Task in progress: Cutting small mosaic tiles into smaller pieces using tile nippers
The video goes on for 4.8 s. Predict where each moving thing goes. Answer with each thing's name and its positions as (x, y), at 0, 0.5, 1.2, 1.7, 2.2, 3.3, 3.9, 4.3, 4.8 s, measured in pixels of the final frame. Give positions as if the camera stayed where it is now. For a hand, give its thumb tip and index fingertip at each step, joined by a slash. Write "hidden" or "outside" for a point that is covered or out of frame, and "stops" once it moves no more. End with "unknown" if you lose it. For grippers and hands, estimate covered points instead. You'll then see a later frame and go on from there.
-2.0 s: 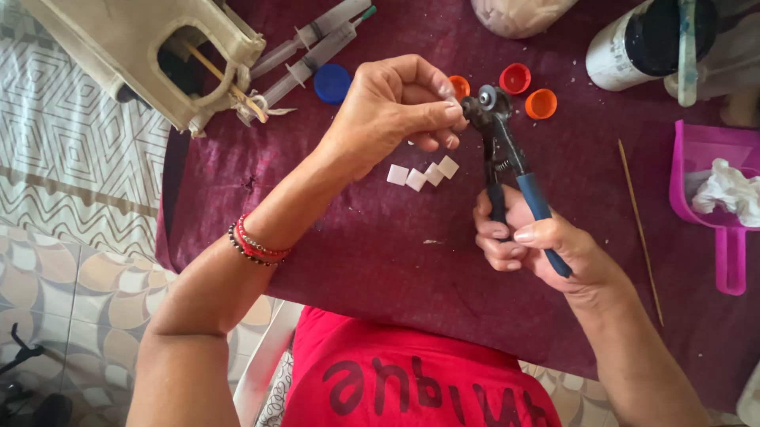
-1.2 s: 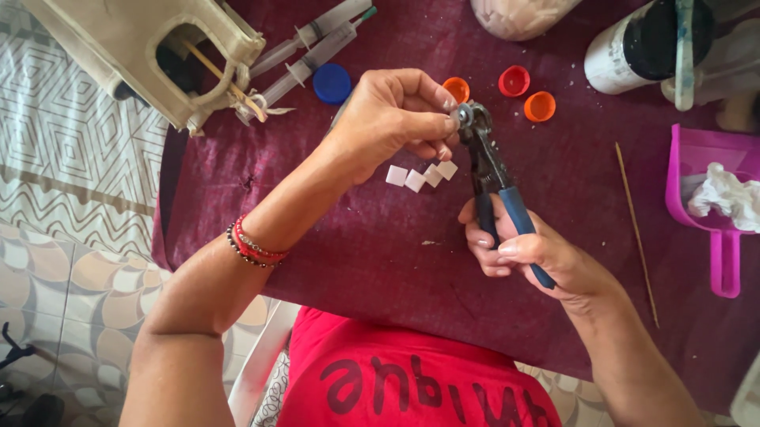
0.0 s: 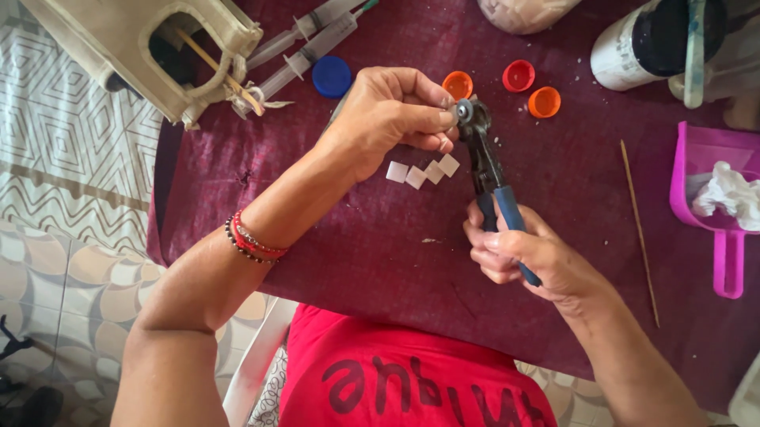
blue-handled tile nippers: (490, 171) (491, 171) (487, 172) (488, 172) (485, 170) (502, 165) (509, 158) stops
small white tile piece: (454, 110) (456, 113) (455, 114) (458, 114) (456, 113) (461, 105) (447, 79) stops
left hand: (455, 117)/(443, 108) (459, 122)/(442, 109) (459, 123)/(444, 111) (461, 122)/(446, 112) (457, 122)/(447, 113) (463, 114)/(458, 97) (422, 31)/(448, 67) (427, 37)/(447, 74) (453, 88)/(444, 82)
right hand: (481, 239)/(475, 227) (498, 244)/(462, 223) (488, 245)/(466, 228) (495, 249)/(468, 230) (473, 241)/(471, 229) (512, 240)/(477, 221) (518, 232)/(482, 216) stops

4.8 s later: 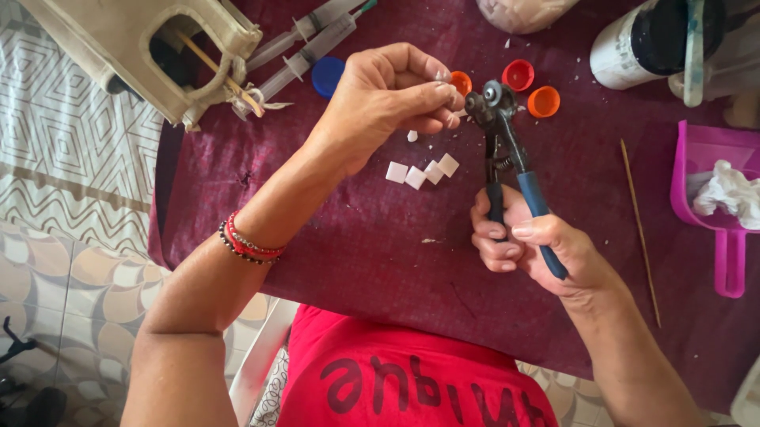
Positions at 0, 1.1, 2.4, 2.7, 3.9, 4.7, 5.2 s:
blue-handled tile nippers: (508, 159) (508, 159) (492, 171) stops
small white tile piece: (443, 82) (454, 97) (453, 110) stops
left hand: (452, 89)/(443, 83) (456, 99)/(439, 91) (455, 113)/(445, 107) (454, 111)/(444, 107) (452, 113)/(436, 110) (449, 116)/(443, 107) (454, 114)/(447, 107)
right hand: (516, 233)/(481, 215) (515, 233)/(481, 215) (511, 243)/(463, 225) (514, 242)/(463, 225) (500, 251)/(464, 226) (486, 242)/(475, 235) (511, 247)/(458, 226)

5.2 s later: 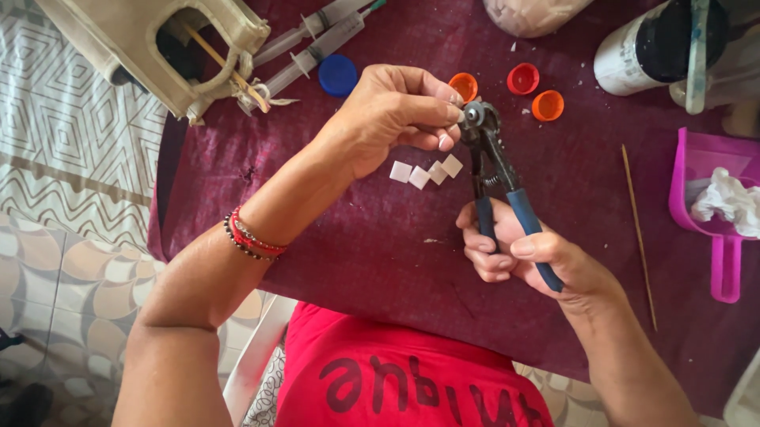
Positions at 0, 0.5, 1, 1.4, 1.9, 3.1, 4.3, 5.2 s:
blue-handled tile nippers: (496, 176) (492, 175) (491, 177) (487, 178) (492, 174) (507, 162) (511, 163) (506, 168)
small white tile piece: (460, 111) (459, 110) (459, 112) (459, 113) (461, 112) (416, 135) (459, 105) (465, 107)
left hand: (462, 115)/(454, 108) (460, 112)/(452, 108) (460, 113)/(455, 108) (457, 115)/(452, 109) (460, 115)/(453, 107) (402, 132)/(400, 142) (464, 108)/(456, 84) (472, 113)/(456, 102)
right hand: (515, 248)/(462, 227) (501, 248)/(461, 223) (493, 248)/(466, 229) (484, 247)/(467, 231) (488, 240)/(477, 230) (525, 231)/(492, 217) (521, 235)/(487, 218) (518, 244)/(480, 223)

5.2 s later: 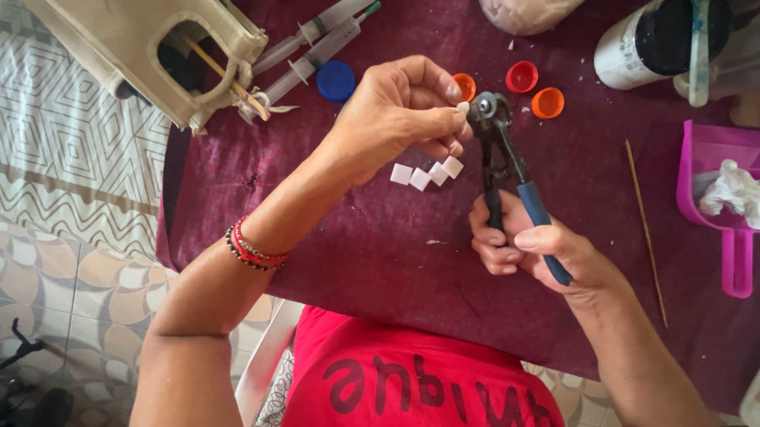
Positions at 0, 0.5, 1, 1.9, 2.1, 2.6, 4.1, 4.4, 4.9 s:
blue-handled tile nippers: (506, 167) (502, 174) (501, 176) (495, 180) (496, 178) (500, 176) (515, 158) (511, 160) (499, 171)
left hand: (470, 113)/(453, 103) (469, 122)/(450, 110) (464, 125)/(445, 110) (462, 126)/(440, 110) (461, 124)/(439, 107) (462, 123)/(443, 111) (459, 101)/(473, 91) (469, 110)/(455, 100) (469, 122)/(449, 111)
right hand: (520, 243)/(481, 223) (512, 247)/(479, 230) (514, 248)/(477, 235) (502, 253)/(477, 235) (497, 247)/(482, 234) (517, 248)/(481, 234) (531, 228)/(493, 212) (524, 231)/(491, 215) (509, 246)/(475, 225)

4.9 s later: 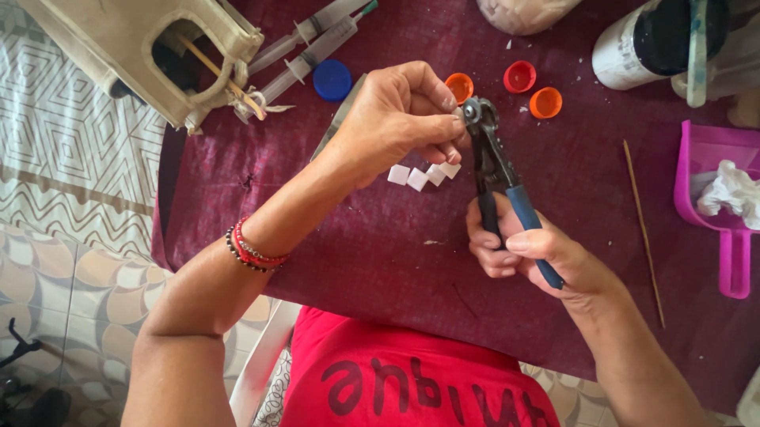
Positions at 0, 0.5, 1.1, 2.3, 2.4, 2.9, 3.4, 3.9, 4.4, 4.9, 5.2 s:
blue-handled tile nippers: (496, 171) (496, 173) (494, 173) (505, 165) (500, 169) (494, 173) (494, 174) (514, 161) (518, 156) stops
small white tile piece: (458, 115) (456, 117) (455, 116) (462, 113) (461, 113) (457, 118) (454, 117) (410, 98) (419, 111) (428, 123) (419, 128)
left hand: (467, 121)/(446, 111) (465, 124)/(446, 112) (463, 127)/(442, 112) (469, 121)/(447, 107) (469, 122)/(446, 107) (465, 129)/(446, 114) (461, 132)/(440, 113) (408, 102)/(399, 98) (427, 118)/(430, 125) (432, 136)/(445, 110) (405, 129)/(457, 114)
right hand: (507, 247)/(472, 225) (504, 252)/(464, 221) (499, 247)/(466, 222) (521, 241)/(481, 223) (510, 246)/(474, 225) (503, 248)/(471, 225) (489, 239)/(482, 229) (529, 241)/(493, 220) (531, 235)/(494, 213) stops

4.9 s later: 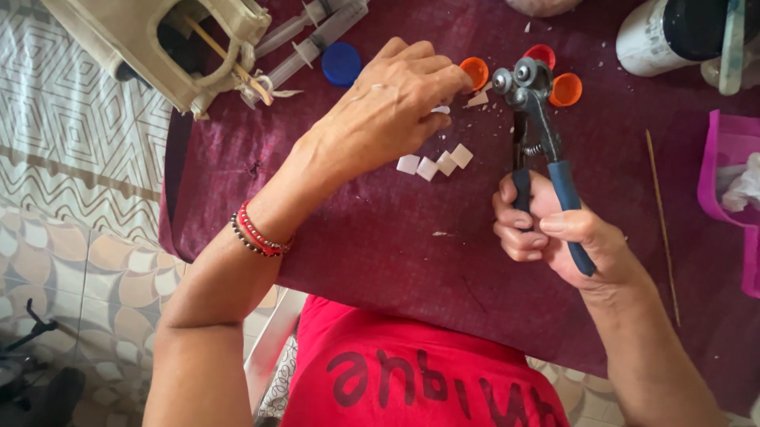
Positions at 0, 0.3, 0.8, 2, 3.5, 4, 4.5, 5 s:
blue-handled tile nippers: (537, 144) (538, 143) (558, 137) (523, 154) (515, 160) (513, 158) (524, 154) (518, 157)
triangular white tile shard: (477, 100) (477, 100) hidden (479, 85) (480, 95) stops
left hand: (445, 124)/(459, 97) (417, 117)/(472, 101) (475, 96)/(494, 91) (480, 91)/(474, 83) (484, 105)/(498, 95) (486, 102)/(499, 93) (483, 87)/(477, 85) (482, 93)/(472, 90)
right hand: (548, 227)/(510, 201) (550, 229)/(510, 202) (561, 225)/(521, 196) (532, 231)/(497, 208) (516, 233)/(494, 214) (507, 234)/(494, 215) (538, 234)/(503, 211) (529, 239)/(487, 213)

